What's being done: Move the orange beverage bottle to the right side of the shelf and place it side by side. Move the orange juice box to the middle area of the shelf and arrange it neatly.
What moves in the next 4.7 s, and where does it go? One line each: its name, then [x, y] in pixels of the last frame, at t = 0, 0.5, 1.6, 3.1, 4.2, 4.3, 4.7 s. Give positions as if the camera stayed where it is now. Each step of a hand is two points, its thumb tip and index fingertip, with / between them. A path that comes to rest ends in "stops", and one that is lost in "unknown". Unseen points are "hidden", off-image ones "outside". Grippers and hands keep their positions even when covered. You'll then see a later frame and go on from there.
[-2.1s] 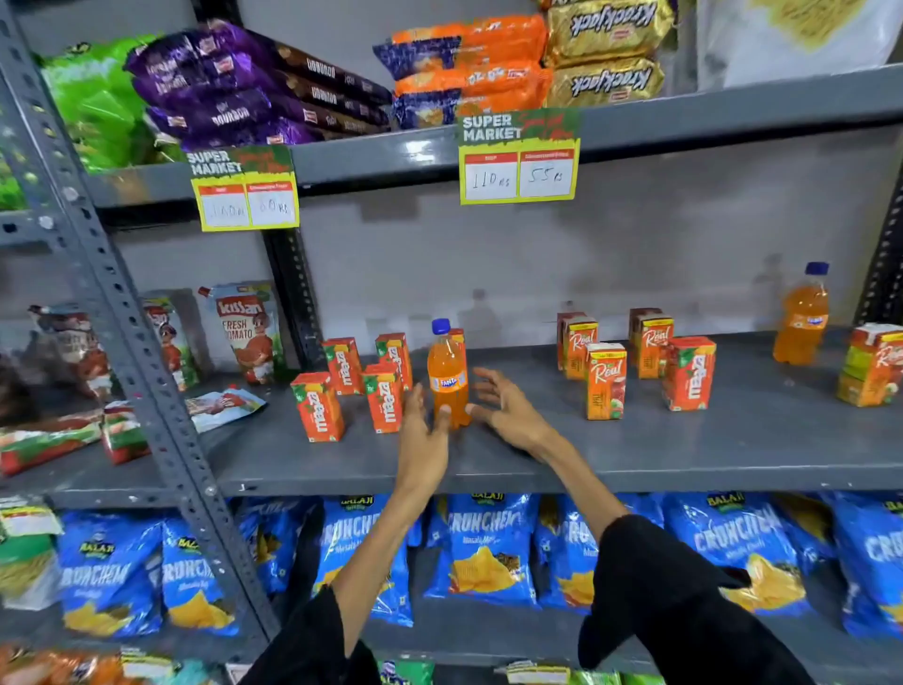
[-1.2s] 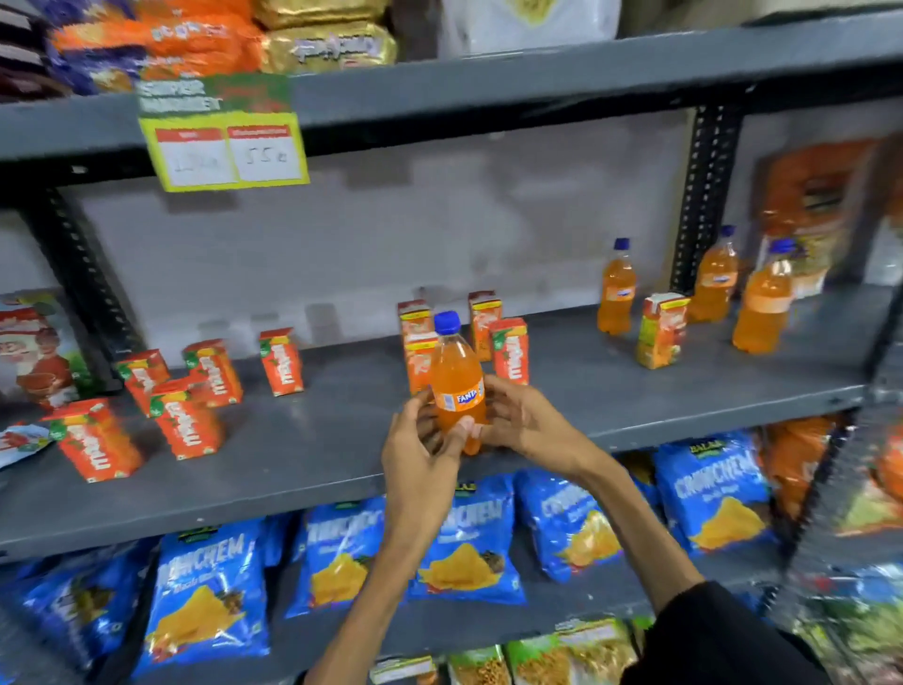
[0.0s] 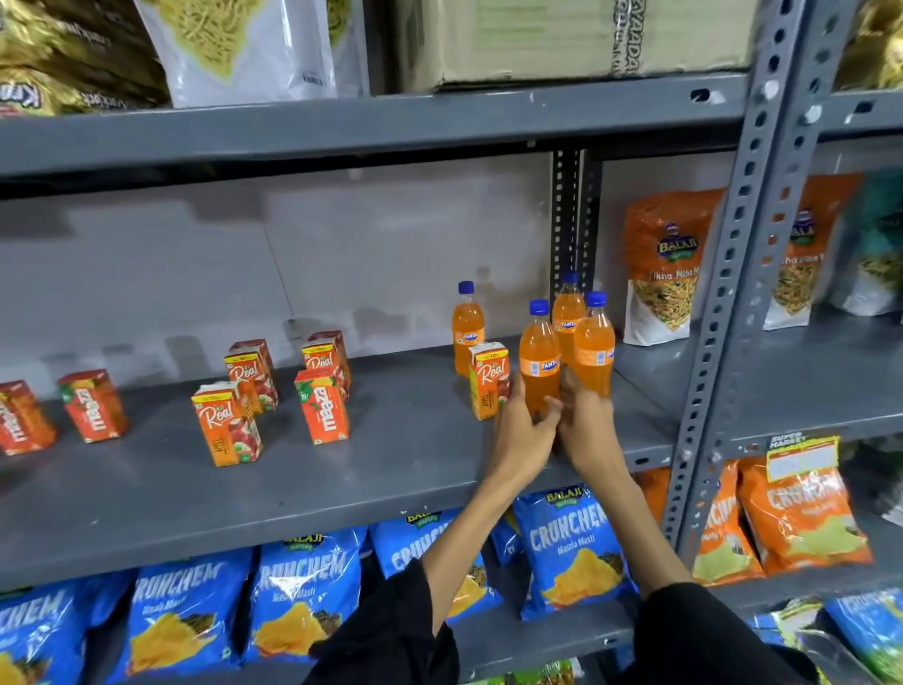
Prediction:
red-orange Maaza juice box: [323, 405] [323, 405] [233, 459] [39, 455] stops
orange Real juice box: [490, 380] [490, 380] [490, 380] [490, 380] [487, 382] [476, 385] [365, 403]
left hand: [559, 401]/[542, 369] [365, 437]/[368, 425] [214, 488]/[210, 448] [132, 504]/[133, 490] [486, 404]/[471, 375] [474, 409]/[461, 378] [360, 432]/[347, 400]
right hand: [556, 410]/[555, 382] [403, 422]/[401, 394] [233, 492]/[228, 448] [208, 483]/[194, 473] [500, 407]/[493, 391] [487, 411]/[484, 388] [374, 427]/[380, 396]

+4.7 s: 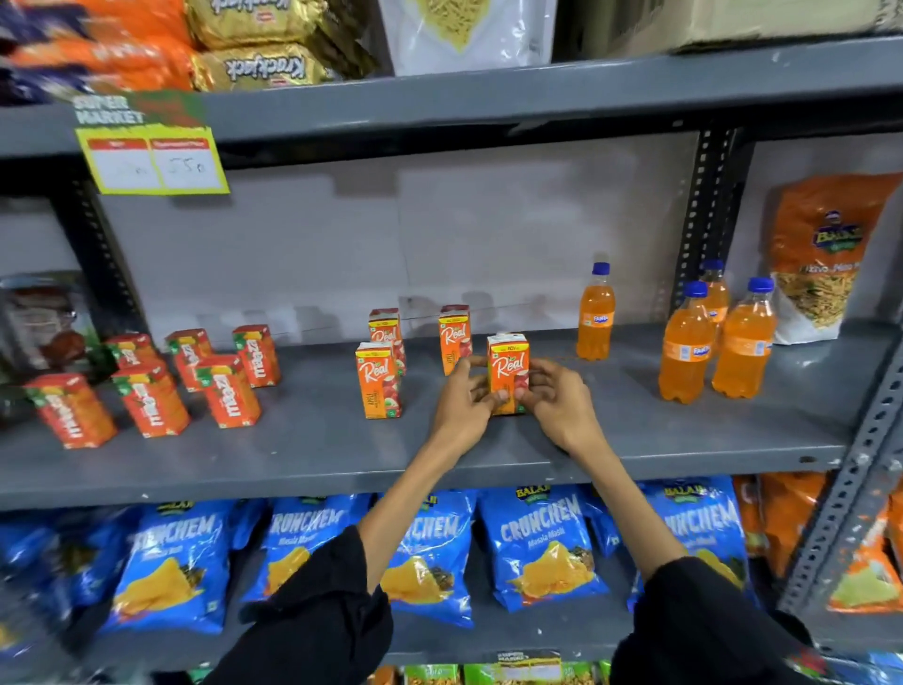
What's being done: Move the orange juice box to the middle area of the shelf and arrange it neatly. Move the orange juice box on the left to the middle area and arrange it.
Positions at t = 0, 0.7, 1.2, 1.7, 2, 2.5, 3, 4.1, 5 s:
orange Real juice box: [508, 373] [460, 378] [463, 379] [463, 379] [463, 379] [463, 379] [463, 379] [463, 379] [458, 371]
left hand: [503, 400]/[490, 368] [455, 403]/[442, 370] [297, 437]/[256, 389] [153, 421]/[113, 396] [174, 420]/[132, 403] [164, 421]/[125, 407] [164, 421]/[125, 407] [396, 414]/[355, 395] [401, 406]/[361, 397]
right hand: [517, 396]/[521, 368] [473, 399]/[490, 366] [329, 431]/[363, 376] [199, 421]/[263, 389] [200, 426]/[257, 402] [194, 429]/[242, 405] [191, 430]/[238, 405] [444, 417]/[500, 387] [434, 408]/[477, 386]

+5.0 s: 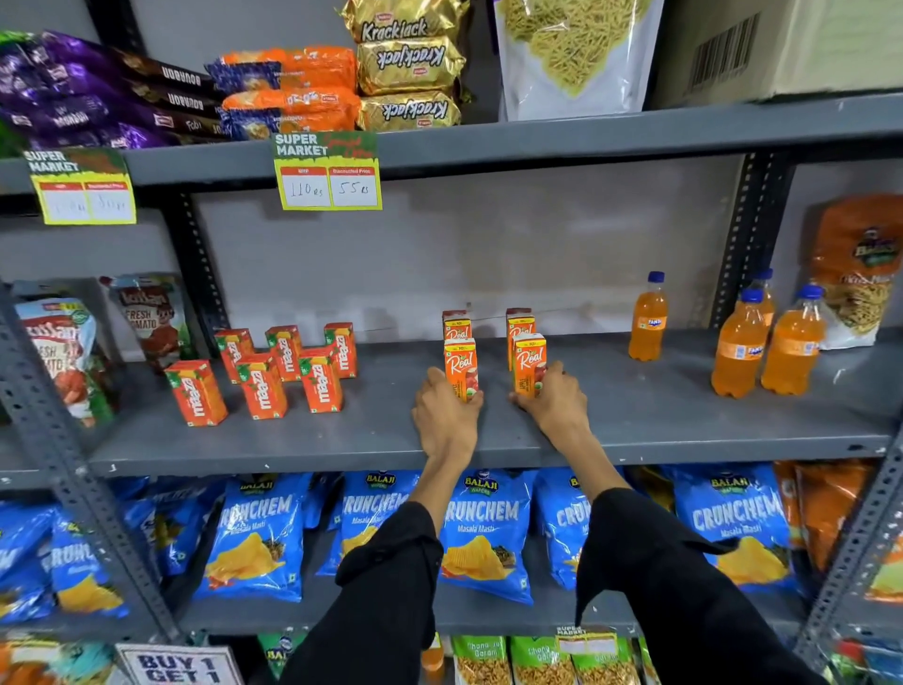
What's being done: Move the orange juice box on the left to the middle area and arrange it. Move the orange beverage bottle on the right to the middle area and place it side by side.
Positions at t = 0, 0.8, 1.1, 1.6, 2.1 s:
orange Fanta bottle: [739, 346] [739, 346] [739, 346] [739, 340] [715, 341]
left hand: [481, 395]/[446, 386] [535, 427]/[517, 414] [669, 406]/[647, 393] [778, 377]/[719, 351] [749, 386]/[710, 360]
right hand: [509, 397]/[546, 379] [590, 404]/[612, 383] [748, 382]/[764, 371] [773, 372]/[785, 365] [777, 375]/[806, 356]

